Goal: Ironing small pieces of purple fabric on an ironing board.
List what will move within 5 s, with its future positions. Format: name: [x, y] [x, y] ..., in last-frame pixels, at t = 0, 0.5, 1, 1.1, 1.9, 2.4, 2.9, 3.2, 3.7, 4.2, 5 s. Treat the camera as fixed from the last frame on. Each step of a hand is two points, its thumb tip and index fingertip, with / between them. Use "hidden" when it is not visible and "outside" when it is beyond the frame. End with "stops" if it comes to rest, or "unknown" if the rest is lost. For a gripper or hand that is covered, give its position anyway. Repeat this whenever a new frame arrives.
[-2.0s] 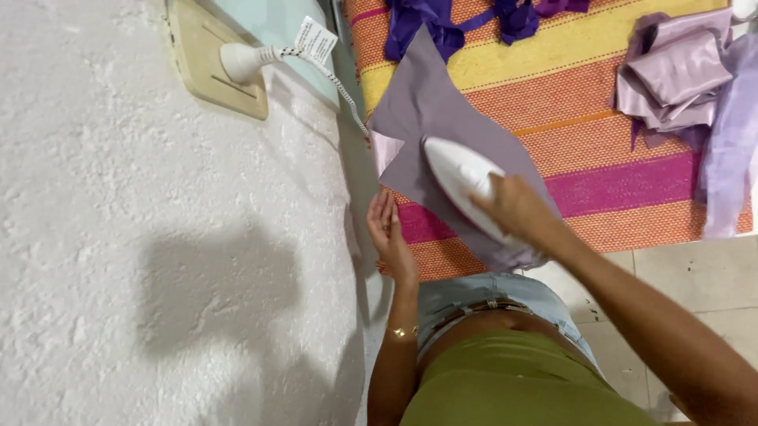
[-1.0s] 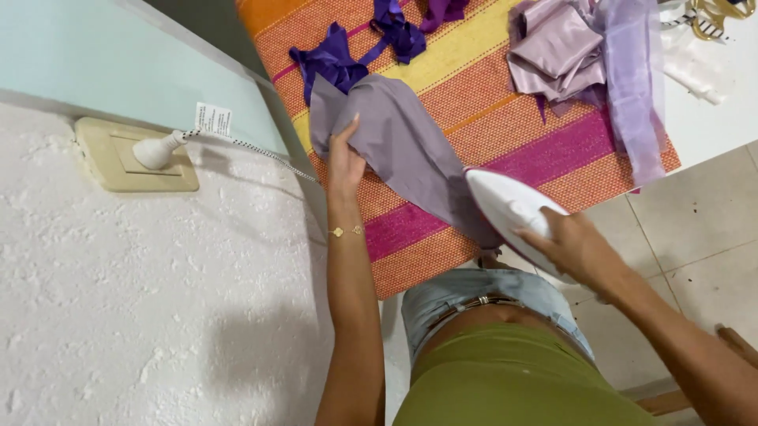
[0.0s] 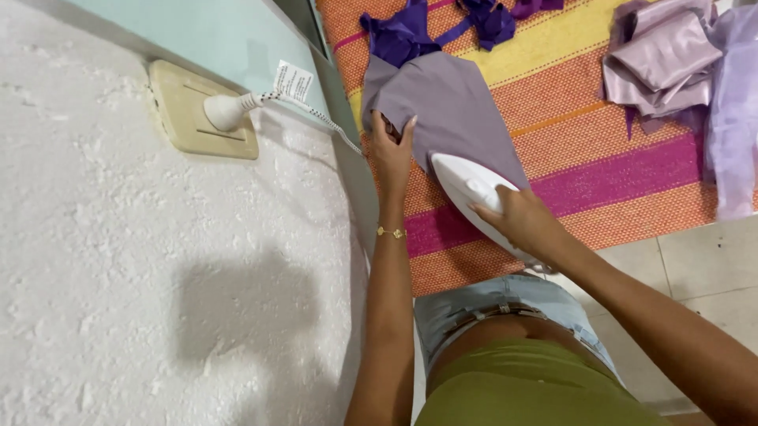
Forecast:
white and magenta iron: [481, 201] [496, 208] [507, 158] [490, 178] [477, 189] [539, 187] [544, 198] [546, 196] [650, 172] [659, 177] [634, 171]
long mauve satin fabric piece: [450, 121] [450, 122] [436, 118] [436, 118] [436, 118] [436, 118] [436, 118] [431, 129] [430, 125] [432, 124] [422, 117]
left hand: [412, 119]/[379, 108] [409, 122]/[378, 106] [427, 149]/[405, 130] [435, 166]/[424, 143] [395, 184]/[377, 166] [480, 246]/[472, 232] [539, 303]/[530, 292] [536, 261]/[528, 237] [529, 230]/[544, 196] [513, 196]/[501, 184] [489, 140]/[482, 127]
right hand: [478, 212]/[498, 210] [487, 215]/[508, 215] [503, 165]/[520, 175] [490, 178]/[507, 184] [473, 188]/[494, 194] [536, 197]/[553, 198] [543, 200]/[557, 198] [549, 198]/[567, 199] [618, 186]/[664, 155] [551, 255]/[547, 245] [630, 177]/[668, 163]

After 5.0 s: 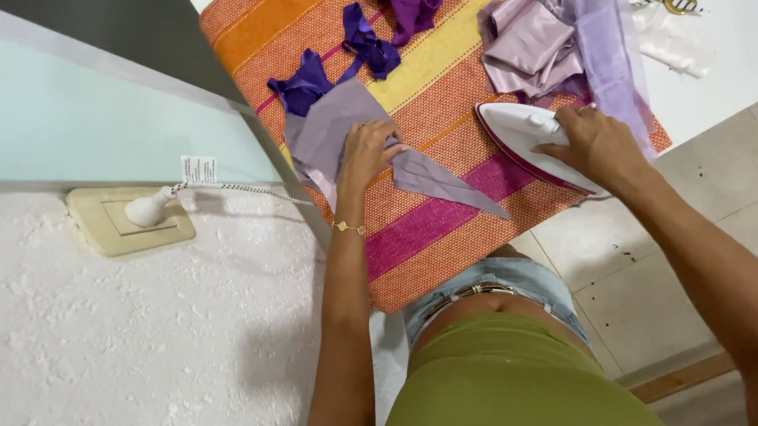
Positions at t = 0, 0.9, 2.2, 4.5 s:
white and magenta iron: [540, 142] [444, 196] [532, 147] [545, 141]
long mauve satin fabric piece: [361, 142] [358, 133] [376, 145] [493, 222]
left hand: [408, 151]/[397, 141] [387, 128]/[382, 122] [416, 184]/[393, 176] [467, 285]/[490, 257]
right hand: [536, 149]/[563, 128] [428, 200]/[451, 190] [514, 141]/[546, 111] unknown

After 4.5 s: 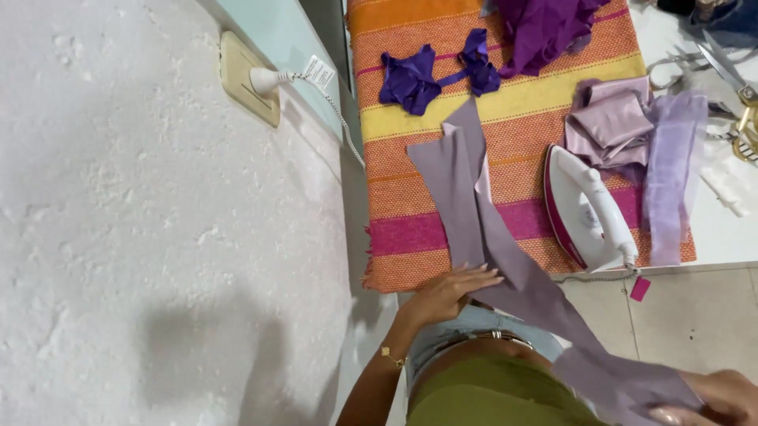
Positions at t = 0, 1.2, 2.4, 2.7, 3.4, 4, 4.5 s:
long mauve satin fabric piece: [503, 260] [436, 190] [428, 162] [429, 163] [440, 211] [613, 145] [674, 97]
left hand: [465, 291]/[500, 271] [410, 211]/[441, 231] [445, 232]/[448, 207] [448, 210]/[459, 192] [409, 224]/[405, 201] [547, 139]/[575, 111] [623, 81]/[621, 77]

